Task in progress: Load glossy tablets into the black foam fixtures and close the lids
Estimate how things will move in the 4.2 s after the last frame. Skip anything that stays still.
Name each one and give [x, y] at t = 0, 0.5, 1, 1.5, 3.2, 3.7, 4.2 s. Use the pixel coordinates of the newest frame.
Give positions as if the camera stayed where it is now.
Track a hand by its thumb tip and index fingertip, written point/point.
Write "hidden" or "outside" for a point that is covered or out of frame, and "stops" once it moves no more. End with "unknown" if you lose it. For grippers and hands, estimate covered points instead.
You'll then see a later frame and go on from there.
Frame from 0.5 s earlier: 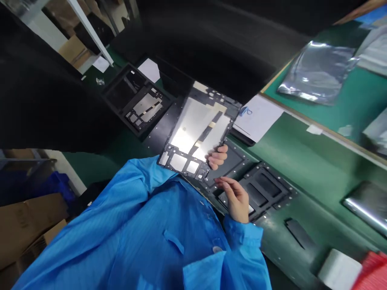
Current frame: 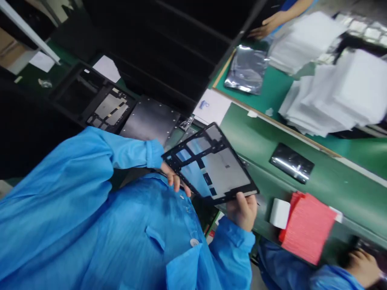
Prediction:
glossy tablet panel: [210, 164] [249, 188] [264, 196] [268, 215] [86, 88] stops
glossy tablet panel: [292, 164] [292, 164] [292, 164] [292, 164] [292, 164] [269, 141] [242, 174]
right hand: [237, 190]/[237, 180] [288, 234]/[284, 214] [312, 244]/[300, 220] [298, 224]/[291, 216] [281, 172]/[280, 168] [270, 146]/[272, 149] [260, 173]/[260, 172]

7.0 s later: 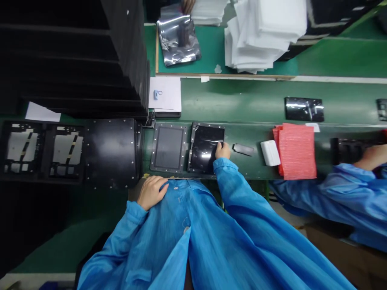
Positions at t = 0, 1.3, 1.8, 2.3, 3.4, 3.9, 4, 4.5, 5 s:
black fixture lid: [169, 147] [169, 147] [169, 147] [170, 147] [219, 152] [221, 153] [215, 154] [211, 152] hidden
black fixture lid: [111, 153] [111, 153] [111, 153] [111, 153] [111, 153] [111, 153] [111, 153] [140, 158] [212, 155]
left hand: [168, 182]/[168, 181] [196, 129]/[189, 124] [205, 176]/[209, 173] [166, 153]/[162, 145] [196, 177]/[188, 162] [196, 178]/[193, 174] [184, 170]/[181, 165] [125, 164]/[117, 160] [196, 149]/[193, 146]
right hand: [218, 142]/[218, 143] [217, 129]/[216, 127] [208, 135]/[201, 132] [206, 170]/[201, 160] [230, 145]/[225, 146] [222, 129]/[220, 127] [220, 130]/[221, 126] [156, 154]/[156, 148] [231, 156]/[227, 150]

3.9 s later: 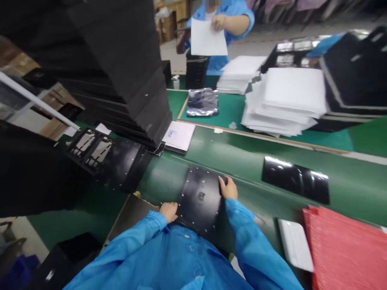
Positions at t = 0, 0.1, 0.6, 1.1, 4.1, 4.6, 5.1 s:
glossy tablet panel: hidden hidden hidden hidden hidden [75, 145] [90, 146]
black fixture lid: [201, 199] [199, 199] [184, 189] hidden hidden hidden hidden
black fixture lid: [121, 163] [121, 163] [134, 171] [196, 198] [162, 181] stops
black foam tray: hidden hidden hidden hidden [72, 146] [88, 148] [88, 148]
left hand: [175, 216]/[175, 210] [163, 199]/[164, 194] [122, 171]/[121, 167] [183, 185]/[182, 182] [89, 167]/[86, 164] [73, 144]/[66, 153] [105, 156]/[102, 155]
right hand: [219, 178]/[222, 177] [216, 179]/[221, 176] [144, 173]/[151, 170] [213, 207]/[217, 202] unknown

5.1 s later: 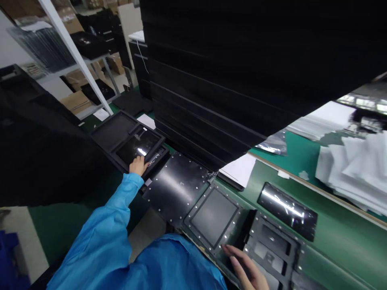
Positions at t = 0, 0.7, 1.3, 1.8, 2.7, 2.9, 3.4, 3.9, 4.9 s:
glossy tablet panel: [138, 147] [141, 154] stops
glossy tablet panel: [287, 210] [287, 210] [296, 202] [312, 272] [272, 262] stops
black fixture base: [272, 253] [272, 253] [272, 253] [272, 253] [271, 260] [265, 258] [271, 266] stops
left hand: [148, 162]/[143, 159] [146, 174]/[141, 168] [194, 278]/[188, 272] [210, 254]/[210, 254] [239, 272]/[235, 243] [239, 266]/[232, 238] [257, 214]/[249, 205] outside [211, 215]/[204, 202]
right hand: [229, 256]/[222, 249] [304, 268]/[298, 262] [298, 212]/[310, 215] [351, 259]/[347, 261] unknown

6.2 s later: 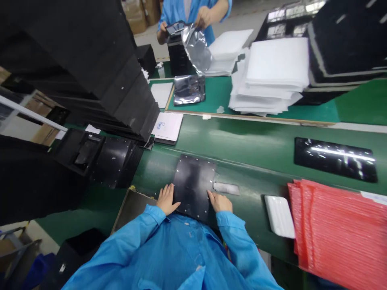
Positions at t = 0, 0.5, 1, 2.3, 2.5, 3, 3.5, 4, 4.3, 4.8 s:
glossy tablet panel: hidden hidden hidden hidden hidden [191, 186] [115, 163] [87, 153] stops
black fixture lid: [193, 186] [186, 178] [186, 178] hidden hidden hidden hidden hidden hidden hidden
black fixture lid: [112, 162] [119, 163] [148, 178] [192, 183] [189, 182] [175, 171] [166, 171] [158, 171] stops
flat metal pry tool: [226, 188] [226, 188] [226, 188] [211, 188] [220, 192] hidden hidden hidden hidden [229, 199]
left hand: [175, 199]/[171, 182] [107, 165]/[98, 162] [131, 175]/[132, 169] [213, 207]/[205, 179] [199, 205]/[198, 177] [171, 186]/[173, 168] [104, 177]/[116, 172] [87, 160]/[93, 154] [91, 154]/[94, 156] [133, 192]/[133, 192]
right hand: [206, 191]/[208, 199] [153, 179]/[158, 188] [158, 181]/[163, 186] [220, 194]/[215, 189] [219, 195]/[220, 184] [208, 183]/[198, 182] [152, 184]/[153, 176] [148, 181]/[152, 178] [183, 186]/[184, 183] [256, 155]/[253, 156]

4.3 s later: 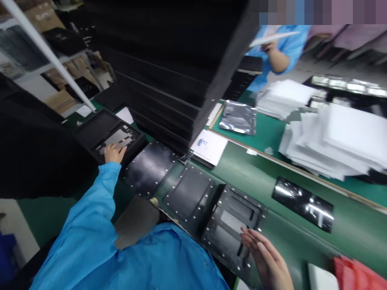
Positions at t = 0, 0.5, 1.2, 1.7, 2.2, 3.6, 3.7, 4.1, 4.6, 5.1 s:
glossy tablet panel: [303, 204] [303, 204] [290, 218] [235, 224] stops
black fixture lid: [189, 193] [189, 193] [189, 193] [189, 193] [189, 193] [189, 193] [189, 193] [189, 193] [193, 195] [234, 231]
black fixture base: [235, 228] [235, 228] [235, 228] [235, 228] [231, 221] [235, 225] stops
left hand: [124, 147]/[124, 150] [179, 220]/[172, 215] [193, 220]/[190, 217] [183, 212]/[183, 211] [207, 233]/[207, 211] [216, 254]/[220, 255] [217, 252]/[222, 253] [214, 248]/[220, 244] [186, 194]/[180, 183] [250, 265]/[247, 256]
right hand: [257, 240]/[245, 230] [306, 214]/[304, 215] [308, 236]/[307, 229] [253, 241]/[252, 234] [241, 254]/[241, 247] [251, 208]/[247, 200] [245, 207]/[236, 199] [237, 210]/[233, 200] [222, 232]/[219, 226] [254, 240]/[237, 231]

